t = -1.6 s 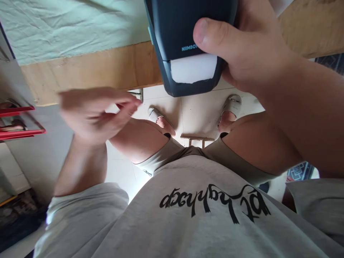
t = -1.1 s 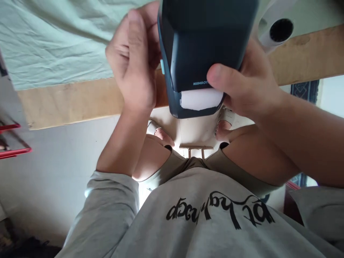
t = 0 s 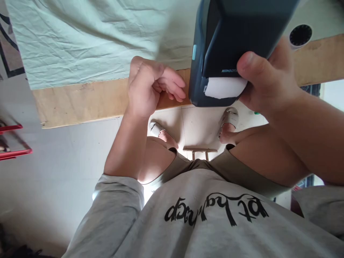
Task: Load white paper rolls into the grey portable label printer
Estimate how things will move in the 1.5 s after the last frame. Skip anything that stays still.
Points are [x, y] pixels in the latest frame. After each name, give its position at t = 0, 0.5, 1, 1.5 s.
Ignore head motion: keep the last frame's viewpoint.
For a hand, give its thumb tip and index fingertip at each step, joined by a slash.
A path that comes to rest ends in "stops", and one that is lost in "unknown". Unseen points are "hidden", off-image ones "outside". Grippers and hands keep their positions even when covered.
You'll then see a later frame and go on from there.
left hand: [160, 64]/[183, 85] [172, 80]/[186, 84] [178, 78]/[189, 82] [146, 39]/[182, 54]
right hand: [243, 61]/[243, 23] [237, 61]/[235, 28] [235, 64]/[233, 28] [234, 65]/[233, 28]

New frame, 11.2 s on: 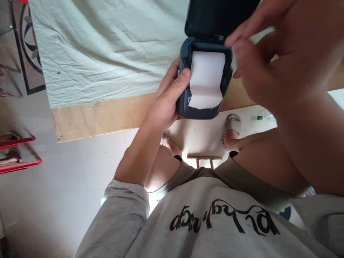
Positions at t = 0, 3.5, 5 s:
white paper roll with wide core: [207, 72] [254, 61] [254, 61]
white paper roll with narrow core: hidden [226, 56] [203, 102]
left hand: [189, 66]/[203, 57] [191, 67]/[204, 51] [200, 78]/[199, 69]
right hand: [253, 43]/[238, 37] [233, 75]/[223, 45] [223, 87]/[246, 93]

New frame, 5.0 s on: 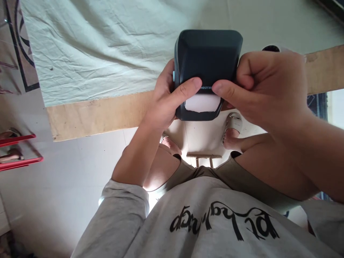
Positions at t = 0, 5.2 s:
left hand: [200, 75]/[200, 64] [184, 58]/[197, 57]

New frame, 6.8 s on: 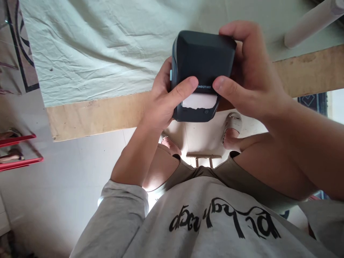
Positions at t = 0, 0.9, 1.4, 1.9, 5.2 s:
white paper roll with wide core: [199, 101] [199, 102] [197, 98] [205, 76] [253, 59]
white paper roll with narrow core: [313, 24] [313, 24] [313, 24] hidden [216, 56]
left hand: [194, 76]/[192, 57] [173, 70]/[179, 83] [170, 66]/[181, 73] [184, 66]/[196, 66] [180, 67]/[192, 56]
right hand: [219, 89]/[225, 36] [226, 86]/[229, 30] [221, 97]/[237, 18] [259, 43]/[238, 27] [228, 63]/[223, 41]

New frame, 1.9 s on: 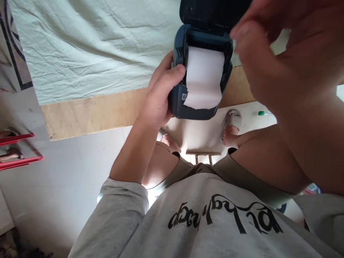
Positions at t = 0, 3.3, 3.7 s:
white paper roll with wide core: [205, 70] [256, 51] hidden
white paper roll with narrow core: hidden [217, 48] [197, 73]
left hand: [182, 58]/[194, 59] [177, 60]/[190, 48] [179, 59]/[194, 53]
right hand: [265, 31]/[241, 14] [229, 56]/[225, 31] [212, 98]/[207, 84]

